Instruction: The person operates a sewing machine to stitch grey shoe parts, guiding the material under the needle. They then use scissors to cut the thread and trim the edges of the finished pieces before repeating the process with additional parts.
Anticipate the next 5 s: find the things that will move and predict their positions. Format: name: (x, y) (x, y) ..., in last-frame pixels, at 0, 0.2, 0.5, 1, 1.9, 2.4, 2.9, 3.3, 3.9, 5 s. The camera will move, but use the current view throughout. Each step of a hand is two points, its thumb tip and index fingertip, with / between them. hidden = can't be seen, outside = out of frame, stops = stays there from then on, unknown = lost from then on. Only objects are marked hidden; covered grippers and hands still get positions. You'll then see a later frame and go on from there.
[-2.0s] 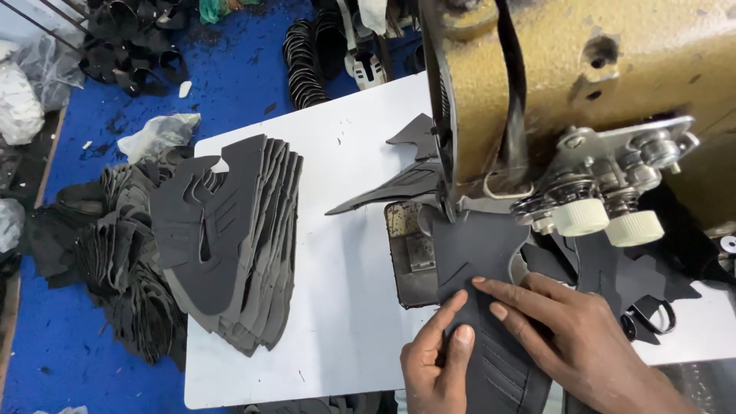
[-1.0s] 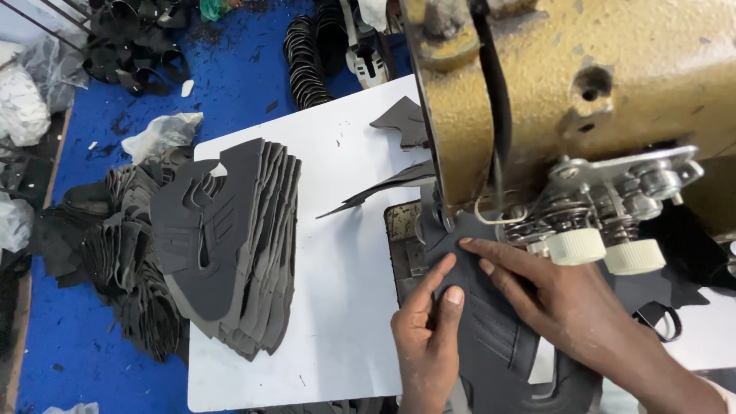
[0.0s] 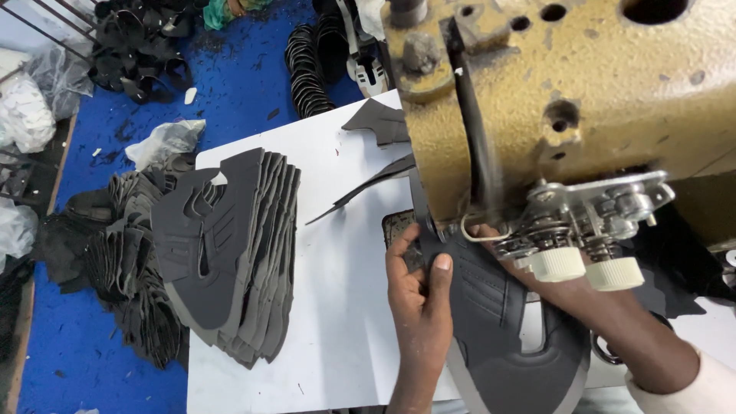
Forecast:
grey shoe upper with dark overlay: (391, 168) (391, 168) (391, 168) (391, 168) (350, 101) (352, 101) (330, 92) (325, 93) (335, 72) hidden
grey shoe upper with dark overlay: (500, 299) (500, 296) (499, 292) (501, 287) (528, 278) (528, 278) (528, 278) (528, 278) (528, 278) (511, 302)
black-handled metal scissors: (606, 345) (606, 345) (606, 345) (606, 345) (730, 297) (678, 280) (597, 254) (586, 233) (618, 226) (682, 305)
left hand: (440, 255)/(419, 230) (437, 256)/(404, 227) (436, 253)/(411, 226) (427, 240)/(412, 216) (381, 112)/(392, 97) (390, 109)/(404, 105) (387, 111)/(399, 97) (386, 109)/(398, 95) (386, 92)/(402, 77) (469, 286)/(419, 241)
right hand: (487, 245)/(488, 220) (517, 249)/(519, 224) (526, 255)/(528, 213) (532, 233)/(528, 195) outside unknown

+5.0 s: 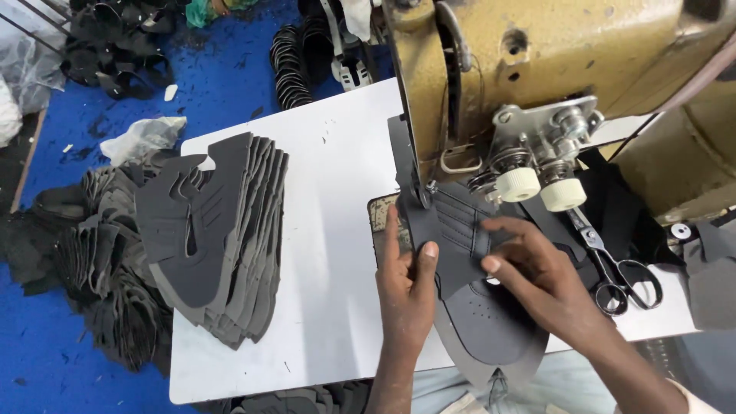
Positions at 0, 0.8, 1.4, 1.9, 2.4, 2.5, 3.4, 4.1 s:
grey shoe upper with dark overlay: (466, 259) (458, 250) (463, 243) (461, 235) (450, 236) (447, 234) (442, 248) (426, 243)
left hand: (429, 242)/(389, 208) (414, 243)/(412, 217) (418, 224)/(398, 201) (415, 210)/(408, 193) (417, 192)/(413, 182) (417, 197)/(408, 188) (425, 225)/(407, 194) (410, 203)/(407, 183)
right hand: (492, 263)/(490, 225) (476, 266)/(467, 248) (480, 249)/(470, 236) (481, 239)/(473, 226) (472, 245)/(465, 227) (471, 247)/(465, 229) (497, 275)/(458, 236) (485, 278)/(446, 227)

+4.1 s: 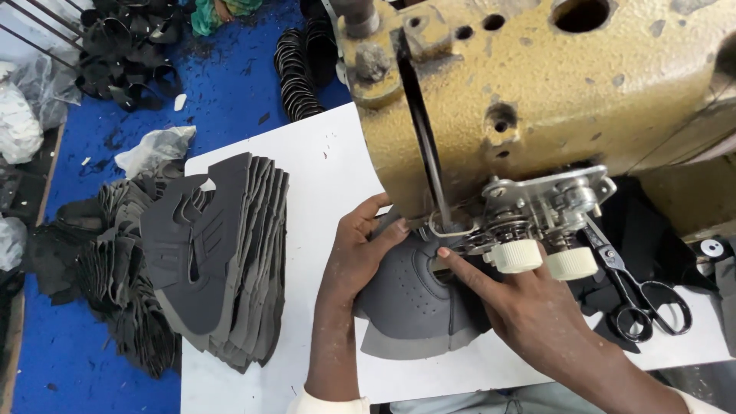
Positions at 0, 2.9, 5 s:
grey shoe upper with dark overlay: (423, 265) (450, 288) (434, 247)
left hand: (404, 223)/(401, 198) (400, 206)/(404, 188) (387, 224)/(382, 213)

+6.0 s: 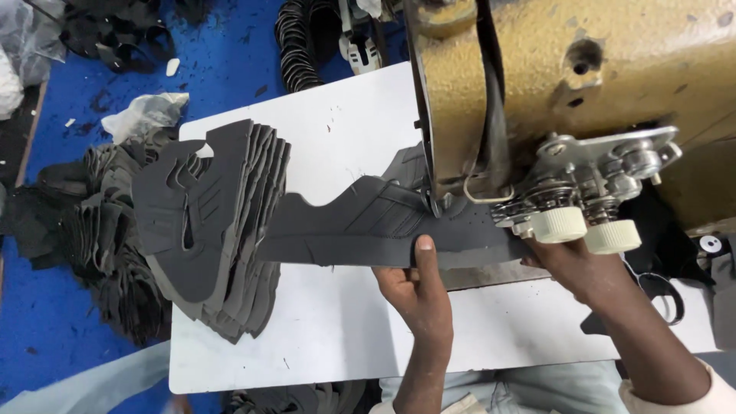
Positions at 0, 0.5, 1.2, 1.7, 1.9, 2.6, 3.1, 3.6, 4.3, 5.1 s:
grey shoe upper with dark overlay: (414, 219) (407, 207) (402, 184) (417, 200) stops
grey shoe upper: (190, 219) (190, 219) (190, 219) (190, 219) (208, 228) (379, 411) (444, 405) (472, 337) (444, 335) (454, 318)
dark ribbed overlay piece: hidden hidden hidden hidden hidden hidden (599, 222) (578, 305) (441, 327) (441, 328)
left hand: (423, 246)/(403, 237) (417, 223)/(408, 211) (415, 201)/(403, 181) (382, 245)/(365, 221) (253, 272)/(186, 255) outside/(396, 405) outside/(389, 382) (443, 365)/(443, 374) (413, 367)/(432, 344) (437, 365)/(437, 351)
right hand: (526, 227)/(524, 224) (531, 233)/(530, 227) (522, 223)/(523, 207) (583, 336)/(576, 310) (624, 335)/(618, 309) (564, 271)/(560, 223) (605, 264)/(618, 249) (595, 347)/(583, 324) (460, 375)/(449, 345) (478, 367)/(477, 332)

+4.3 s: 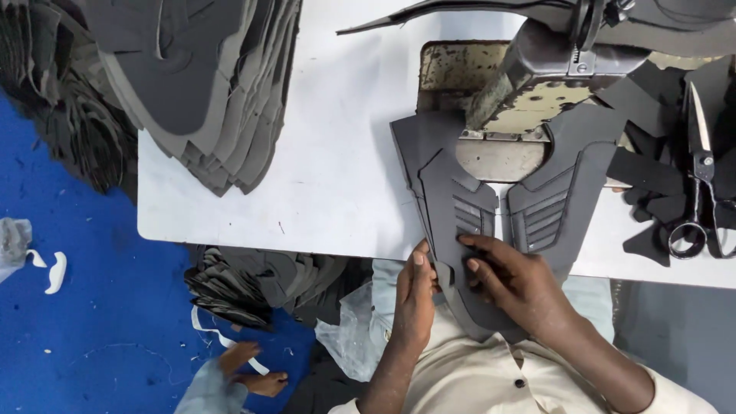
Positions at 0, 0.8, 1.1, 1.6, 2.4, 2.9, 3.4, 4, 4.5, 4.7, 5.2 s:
grey shoe upper: (506, 219) (513, 207) (503, 209) (495, 211) (503, 217) (507, 223) (498, 235) (571, 255) (581, 245) (571, 238) (571, 222)
dark ribbed overlay piece: (458, 219) (458, 219) (452, 218) (443, 220) (452, 216) (465, 225) (460, 236) (536, 267) (546, 254) (539, 248) (546, 217)
left hand: (418, 255)/(436, 236) (449, 256)/(448, 242) (458, 260)/(446, 240) (464, 263)/(443, 240) (467, 263)/(447, 241) (444, 239)/(440, 222) (435, 223)/(430, 211) (506, 243)/(496, 201) (514, 226)/(508, 191) (502, 218)/(494, 187) (513, 180)/(504, 146)
right hand: (473, 268)/(464, 238) (494, 264)/(494, 229) (483, 267)/(487, 230) (510, 254)/(499, 231) (483, 270)/(486, 244) (492, 274)/(504, 249) (485, 284)/(496, 258) (561, 265)/(629, 182) (564, 240)/(552, 190) (558, 232)/(547, 183) (564, 187)/(556, 135)

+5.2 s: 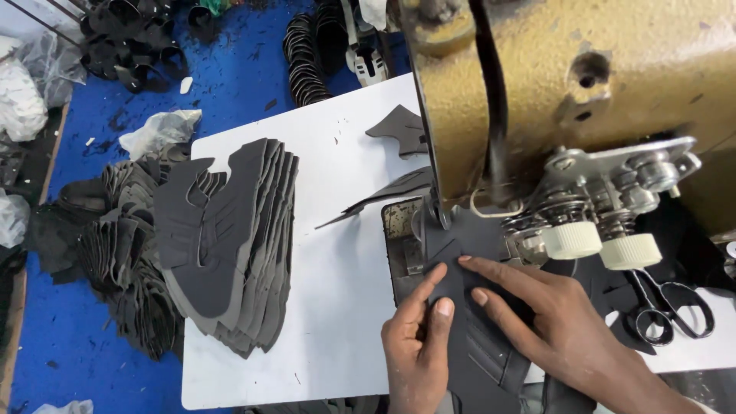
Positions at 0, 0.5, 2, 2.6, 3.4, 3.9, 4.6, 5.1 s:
grey shoe upper with dark overlay: (405, 184) (405, 184) (405, 184) (405, 184) (352, 62) (321, 70) hidden hidden
grey shoe upper: (489, 331) (500, 323) (511, 291) (515, 278) (514, 259) (514, 259) (514, 259) (529, 288)
dark ribbed overlay piece: (477, 328) (483, 312) (474, 269) (474, 259) (486, 226) (486, 226) (486, 226) (491, 253)
black-handled metal scissors: (653, 297) (653, 297) (653, 297) (672, 279) (693, 258) (530, 216) (661, 265) (713, 306)
left hand: (448, 300)/(442, 271) (447, 275)/(440, 249) (428, 209)/(431, 194) (428, 201)/(426, 186) (359, 73)/(377, 55) (367, 73)/(385, 89) (398, 221)/(385, 197) (477, 259)/(419, 217)
right hand: (483, 301)/(468, 260) (485, 275)/(477, 243) (534, 222)/(538, 190) (572, 202)/(561, 185) (676, 292)/(694, 243) (539, 219)/(538, 175) (680, 311)/(698, 269) (569, 280)/(565, 242)

